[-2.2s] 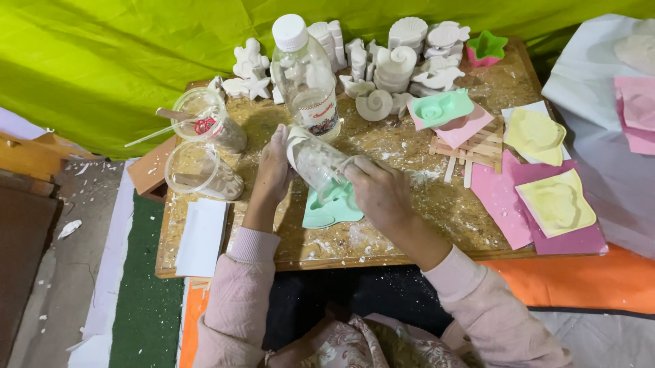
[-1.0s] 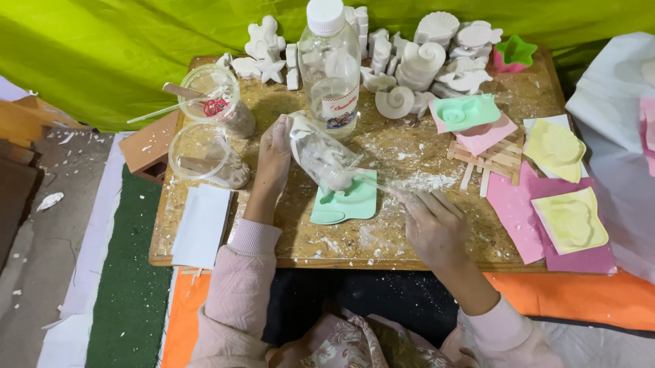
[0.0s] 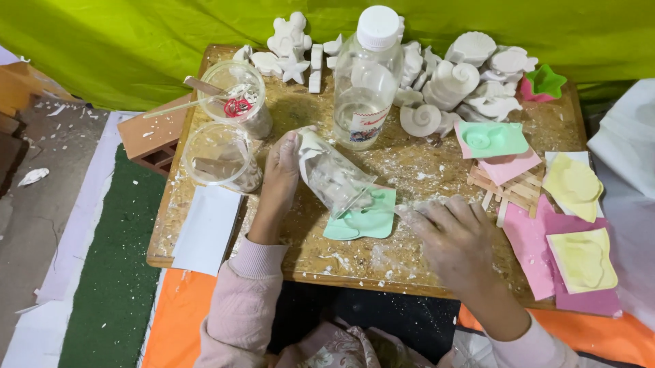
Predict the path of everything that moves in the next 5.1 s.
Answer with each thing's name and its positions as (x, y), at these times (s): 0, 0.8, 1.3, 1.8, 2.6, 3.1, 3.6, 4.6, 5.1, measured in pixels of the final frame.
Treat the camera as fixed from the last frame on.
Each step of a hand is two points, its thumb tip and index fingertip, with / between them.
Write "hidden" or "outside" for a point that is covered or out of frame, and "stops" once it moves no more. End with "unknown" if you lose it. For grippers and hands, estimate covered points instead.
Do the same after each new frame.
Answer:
clear plastic cup coated with plaster: (334, 174) (328, 173) (329, 170) (328, 168) (328, 167) (327, 168) (327, 170) (351, 172) (358, 168)
clear plastic spoon: (377, 205) (381, 194) (379, 191) (377, 187) (372, 185) (363, 201) (378, 200) (382, 192) (384, 188)
left hand: (292, 135)/(313, 130) (275, 130)/(303, 132) (274, 130)/(303, 134) (275, 128)/(308, 130) (276, 125)/(309, 128) (276, 128)/(307, 131) (276, 128)/(306, 127) (312, 124)/(328, 126) (322, 117)/(341, 114)
right hand: (430, 221)/(410, 217) (427, 210)/(408, 195) (409, 202)/(409, 198) (413, 193)/(420, 199) (403, 193)/(396, 190) (398, 205)/(384, 195) (417, 200)/(409, 197) (385, 191)/(386, 197) (423, 201)/(404, 196)

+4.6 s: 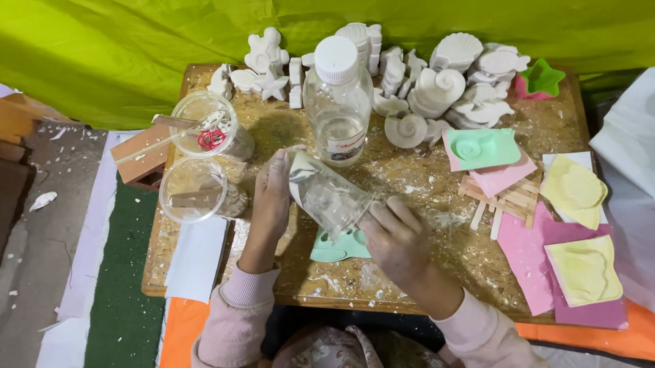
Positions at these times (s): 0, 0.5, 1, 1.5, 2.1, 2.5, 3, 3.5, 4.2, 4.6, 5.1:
clear plastic cup coated with plaster: (330, 196) (334, 194) (333, 196) (316, 203) (303, 202) (303, 199) stops
clear plastic spoon: (360, 217) (363, 212) (376, 229) (359, 232) (346, 229) (349, 228) (347, 223) (352, 219) (355, 213) (353, 220) (349, 219)
left hand: (284, 152)/(304, 150) (292, 147)/(313, 140) (292, 149)/(316, 148) (267, 160)/(295, 152) (247, 164)/(281, 154) stops
right hand: (364, 215)/(366, 220) (404, 224)/(384, 219) (424, 241)/(402, 234) (406, 242)/(397, 238) (385, 230)/(369, 229) (394, 235)/(374, 225) (385, 223)/(376, 224) (407, 223)/(382, 220) (392, 223)/(380, 225) (390, 233)/(379, 235) (389, 237)/(375, 228)

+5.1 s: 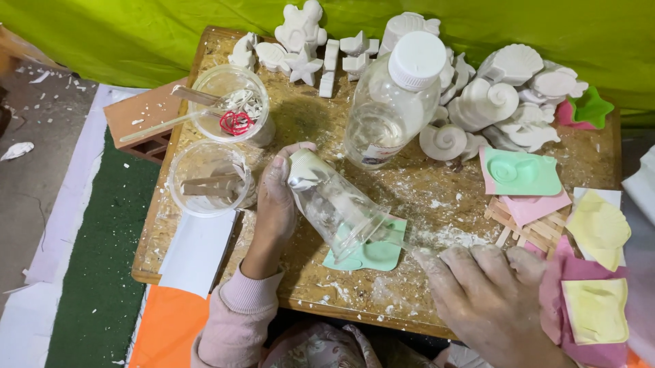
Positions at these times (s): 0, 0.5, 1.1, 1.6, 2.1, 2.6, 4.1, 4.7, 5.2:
clear plastic cup coated with plaster: (334, 203) (336, 205) (335, 204) (335, 204) (335, 202) (335, 202) (352, 202) (362, 196) (373, 205)
clear plastic spoon: (390, 240) (389, 237) (389, 231) (385, 238) (386, 237) (396, 239) hidden (400, 235) (413, 243)
left hand: (278, 156)/(313, 147) (279, 157)/(314, 147) (277, 156)/(314, 147) (275, 156)/(314, 148) (274, 159)/(313, 149) (275, 155)/(312, 147) (322, 143)/(330, 149) (331, 141)/(345, 142) (344, 150)/(360, 152)
right hand: (435, 268)/(420, 254) (438, 251)/(430, 253) (456, 249)/(435, 258) (426, 263)/(414, 247) (429, 267)/(414, 246) (450, 284)/(466, 249) (398, 235)/(397, 237) (449, 245)/(431, 244) (461, 260)/(448, 254)

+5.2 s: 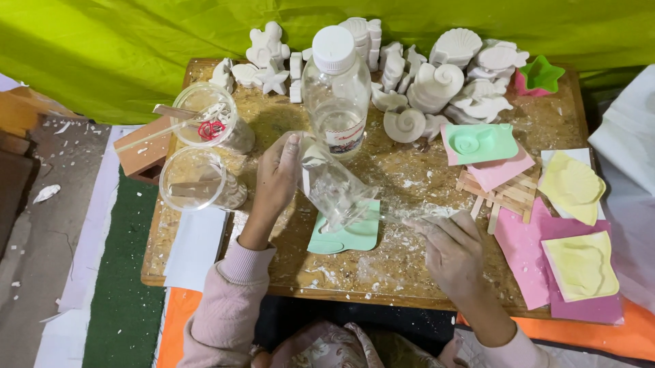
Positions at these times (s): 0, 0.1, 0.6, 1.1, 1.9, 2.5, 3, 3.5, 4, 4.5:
clear plastic cup coated with plaster: (335, 183) (335, 183) (314, 185) (302, 182) (299, 180) stops
clear plastic spoon: (384, 218) (382, 222) (377, 217) (370, 219) (362, 216) (359, 208) (361, 210) (367, 206) (369, 204) (364, 206)
left hand: (298, 136)/(318, 138) (293, 136)/(314, 145) (259, 144)/(287, 140) (244, 143)/(277, 140) (237, 145)/(274, 142) stops
right hand: (429, 226)/(417, 223) (431, 227)/(419, 229) (429, 245)/(402, 227) (412, 239)/(388, 222) (409, 233)/(385, 220) (389, 223)/(381, 216) (394, 226)/(382, 215) (404, 220)/(402, 224) (410, 213)/(414, 225) (394, 212)/(406, 224)

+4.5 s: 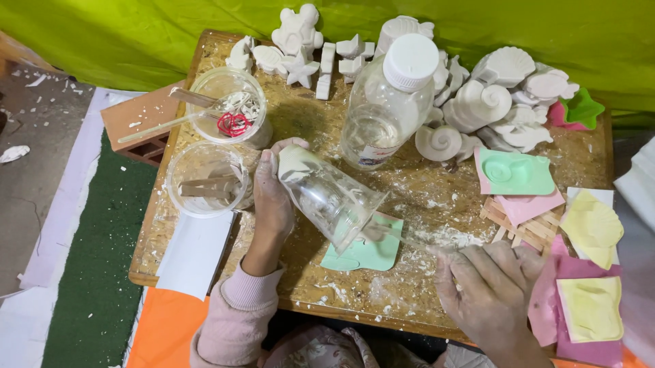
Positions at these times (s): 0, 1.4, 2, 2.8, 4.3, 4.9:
clear plastic cup coated with plaster: (329, 196) (324, 195) (322, 193) (341, 205) (349, 209) (353, 210)
clear plastic spoon: (403, 238) (386, 250) (408, 244) hidden (381, 228) (390, 237)
left hand: (263, 150)/(303, 146) (258, 147)/(298, 143) (258, 147)/(300, 143) (302, 146)/(320, 167) (311, 142)/(315, 165) (326, 150)/(334, 164)
right hand: (440, 252)/(449, 265) (424, 267)/(423, 263) (464, 269)/(463, 276) (387, 220)/(384, 223) (401, 238)/(393, 242) (429, 250)/(415, 246)

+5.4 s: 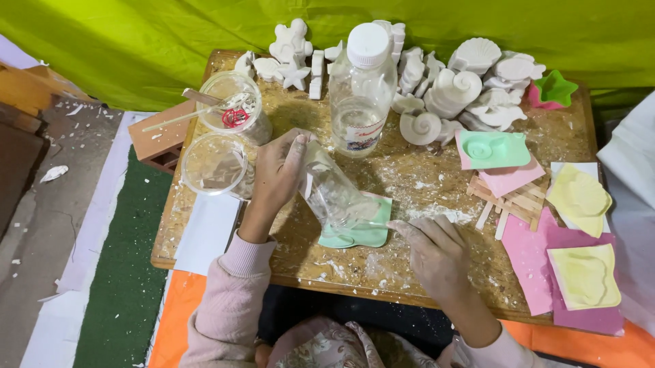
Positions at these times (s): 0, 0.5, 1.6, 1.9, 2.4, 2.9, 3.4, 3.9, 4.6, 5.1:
clear plastic cup coated with plaster: (334, 187) (328, 186) (323, 179) (320, 177) (318, 175) stops
clear plastic spoon: (375, 224) (369, 231) (359, 223) (372, 218) (379, 212) (371, 224) (372, 219) (377, 219) (381, 226) (375, 228)
left hand: (303, 135)/(318, 143) (292, 134)/(314, 144) (276, 129)/(306, 137) (271, 127)/(303, 135) (269, 128)/(302, 135) stops
right hand: (413, 227)/(391, 225) (417, 249)/(387, 234) (389, 242)/(380, 231) (417, 233)/(394, 222) (415, 217)/(402, 210) (393, 240)/(391, 231) (405, 235)/(391, 227) (420, 239)/(400, 227) (407, 239)/(405, 233) (403, 242)/(399, 235)

